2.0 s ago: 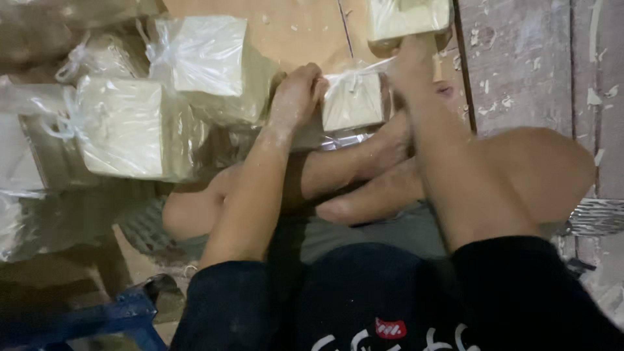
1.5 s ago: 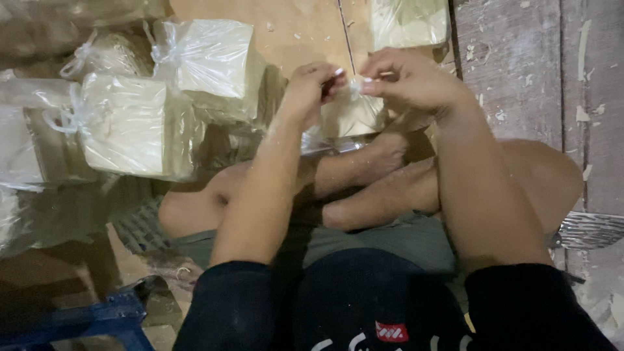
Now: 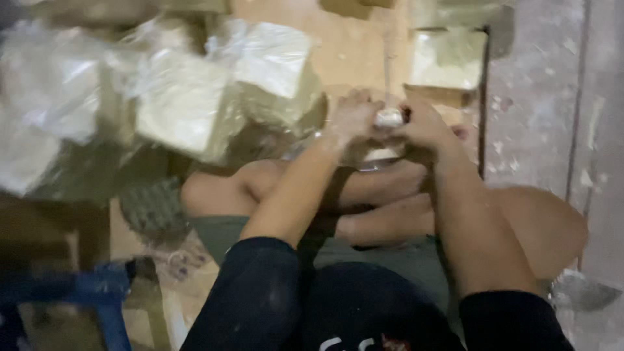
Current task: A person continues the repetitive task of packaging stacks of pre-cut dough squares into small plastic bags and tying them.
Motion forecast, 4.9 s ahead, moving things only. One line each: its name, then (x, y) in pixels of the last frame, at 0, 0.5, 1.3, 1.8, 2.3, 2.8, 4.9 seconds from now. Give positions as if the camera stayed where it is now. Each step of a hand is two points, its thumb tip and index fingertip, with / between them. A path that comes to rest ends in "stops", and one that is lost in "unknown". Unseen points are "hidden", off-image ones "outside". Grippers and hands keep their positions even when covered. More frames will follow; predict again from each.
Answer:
tied bag of dough squares: (382, 132) outside outside (285, 5) stops
small clear plastic bag: hidden (337, 153) (363, 130) (385, 231) (381, 261) (375, 233) (393, 150)
left hand: (382, 144)/(382, 114) outside (349, 151)/(351, 125) (399, 225)/(386, 142) (387, 238)/(381, 235) (375, 216)/(369, 197) outside
right hand: (381, 147)/(397, 133) (360, 138)/(371, 116) (371, 139)/(371, 139) (438, 185)/(422, 190) (427, 257)/(428, 234) (393, 218)/(394, 223) (419, 155)/(419, 159)

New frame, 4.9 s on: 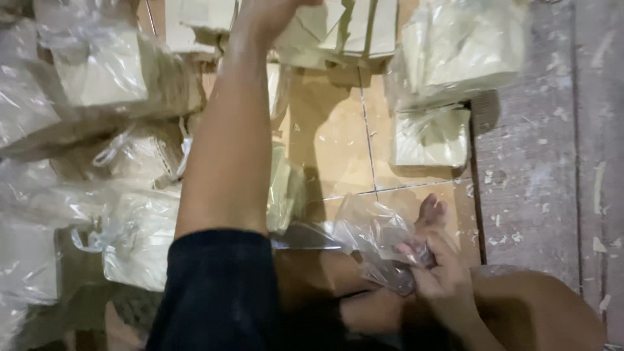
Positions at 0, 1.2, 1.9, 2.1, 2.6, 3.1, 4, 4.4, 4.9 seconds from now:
small clear plastic bag: (378, 239) (428, 335) (348, 210) (368, 206) (373, 257) (365, 283) (363, 242) (364, 233) (352, 195)
stack of dough squares: (304, 34) outside (349, 176) (378, 202) (373, 257) (365, 283) (361, 245) (364, 235) (352, 197)
left hand: (321, 8)/outside outside (353, 191)/(349, 182) (369, 208)/(371, 189) (350, 235)/(354, 239) (353, 260)/(377, 240) (369, 230)/(366, 247) (366, 224)/(366, 222) (359, 219)/(358, 174)
right hand: (403, 255)/(405, 257) (465, 300)/(447, 312) (348, 328)/(352, 335) (367, 287)/(355, 294) (395, 292)/(390, 298) (376, 317)/(392, 317) (383, 225)/(380, 220) (395, 202)/(389, 197) (370, 185)/(367, 174)

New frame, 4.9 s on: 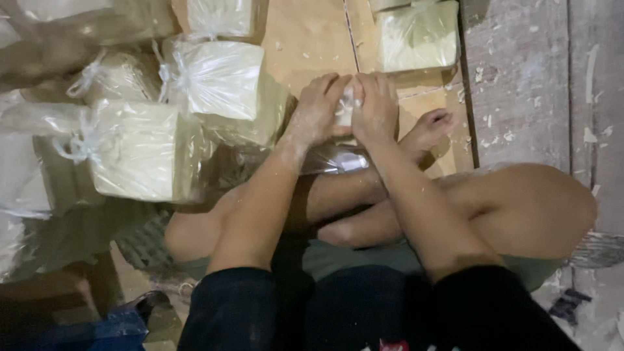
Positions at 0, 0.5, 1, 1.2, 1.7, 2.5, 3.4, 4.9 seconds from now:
small clear plastic bag: (345, 109) (356, 131) (357, 137) (362, 141) (354, 140) (358, 130) (413, 58) hidden
stack of dough squares: (345, 111) (356, 133) (357, 139) (362, 142) (354, 142) (358, 130) (413, 58) hidden
small clear plastic bag: hidden hidden hidden hidden hidden hidden (345, 161) (325, 101)
left hand: (353, 137)/(349, 85) (335, 115)/(329, 111) (334, 114)/(340, 115) (352, 120)/(358, 115) (345, 113)/(346, 122) (362, 121)/(339, 112) (331, 158)/(337, 150) (223, 152)/(222, 146)
right hand: (363, 92)/(359, 85) (395, 103)/(394, 98) (369, 119)/(368, 118) (355, 118)/(338, 101) (357, 110)/(351, 108) (361, 124)/(387, 112) (440, 50)/(467, 31) (354, 96)/(346, 104)

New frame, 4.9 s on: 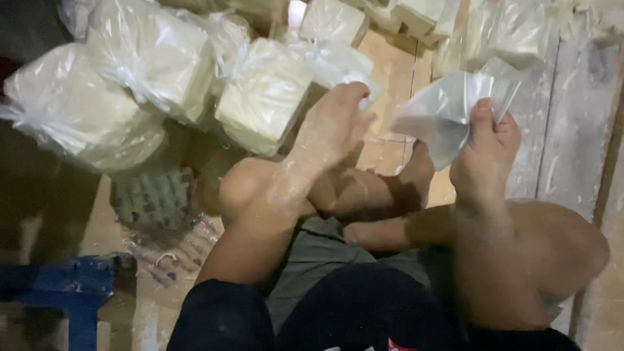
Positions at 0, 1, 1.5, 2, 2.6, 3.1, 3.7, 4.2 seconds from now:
small clear plastic bag: (456, 107) (529, 215) (467, 154) (581, 148) (488, 119) (487, 155) (477, 159) (459, 141)
small clear plastic bag: hidden hidden hidden hidden (395, 47) (385, 105) stops
left hand: (375, 112)/(365, 110) (614, 196)/(611, 206) (448, 113)/(428, 113) (585, 140)/(540, 172) (462, 119)/(434, 96) (484, 166)/(478, 164) (496, 188)/(482, 178) (439, 116)/(435, 121)
right hand: (486, 108)/(469, 114) (526, 229)/(528, 229) (505, 177)/(503, 169) unknown

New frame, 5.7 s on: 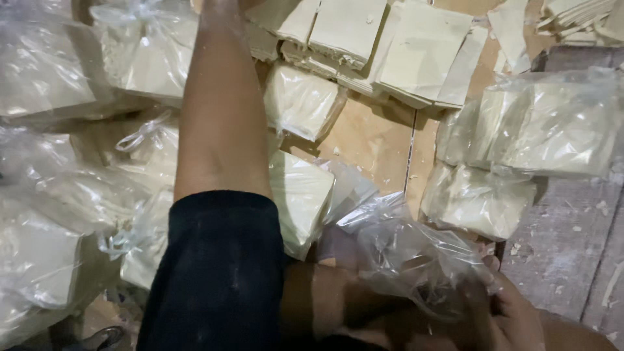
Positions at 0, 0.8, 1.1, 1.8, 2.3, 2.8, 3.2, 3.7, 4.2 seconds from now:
small clear plastic bag: (419, 258) (414, 305) (444, 326) (419, 299) (409, 297) (410, 320) (398, 329) (417, 336) (410, 291)
stack of dough squares: hidden (219, 140) outside (409, 310) (419, 296) (410, 320) (398, 329) (417, 338) (407, 292)
left hand: (303, 23)/(284, 21) (232, 206)/(154, 97) outside (407, 315)/(394, 283) (411, 256)/(398, 230) (354, 269)/(375, 268) (365, 297)/(365, 288) (421, 325)/(421, 311) (417, 287)/(412, 304)
right hand: (469, 288)/(467, 262) (478, 298)/(469, 286) (491, 323)/(485, 328) (448, 337)/(451, 325) outside outside outside (424, 319)/(424, 278) (419, 281)/(420, 268)

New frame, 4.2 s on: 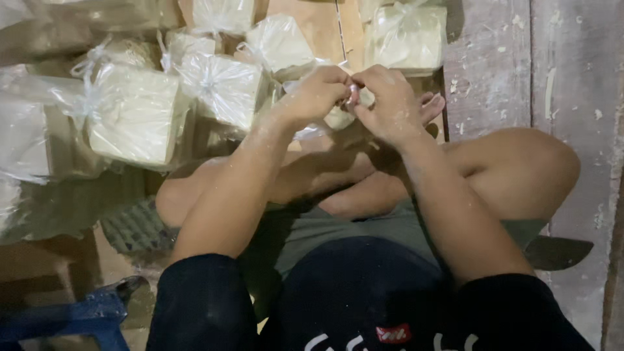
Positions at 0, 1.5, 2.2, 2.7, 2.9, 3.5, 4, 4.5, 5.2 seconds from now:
small clear plastic bag: (346, 109) (343, 109) (344, 117) (345, 121) (346, 123) (340, 121) (343, 107) (408, 34) (404, 27)
stack of dough squares: (344, 111) (343, 111) (344, 118) (345, 123) (346, 125) (340, 124) (343, 107) (408, 34) (404, 27)
small clear plastic bag: (307, 129) (307, 129) (307, 129) (307, 129) (307, 129) (307, 129) (307, 129) (307, 129) (336, 111)
left hand: (348, 99)/(346, 112) (348, 117)/(346, 82) (304, 104)/(305, 108) (343, 102)/(337, 107) (342, 98)/(339, 96) (337, 99)/(332, 100) (346, 111)/(325, 93) (409, 49)/(361, 24) (322, 119)/(327, 115)
right hand: (354, 103)/(351, 89) (362, 90)/(361, 89) (392, 94)/(392, 95) (345, 101)/(334, 78) (348, 101)/(336, 78) (360, 103)/(360, 102) (340, 125)/(354, 104) (445, 6)/(466, 13) (454, 3)/(452, 21)

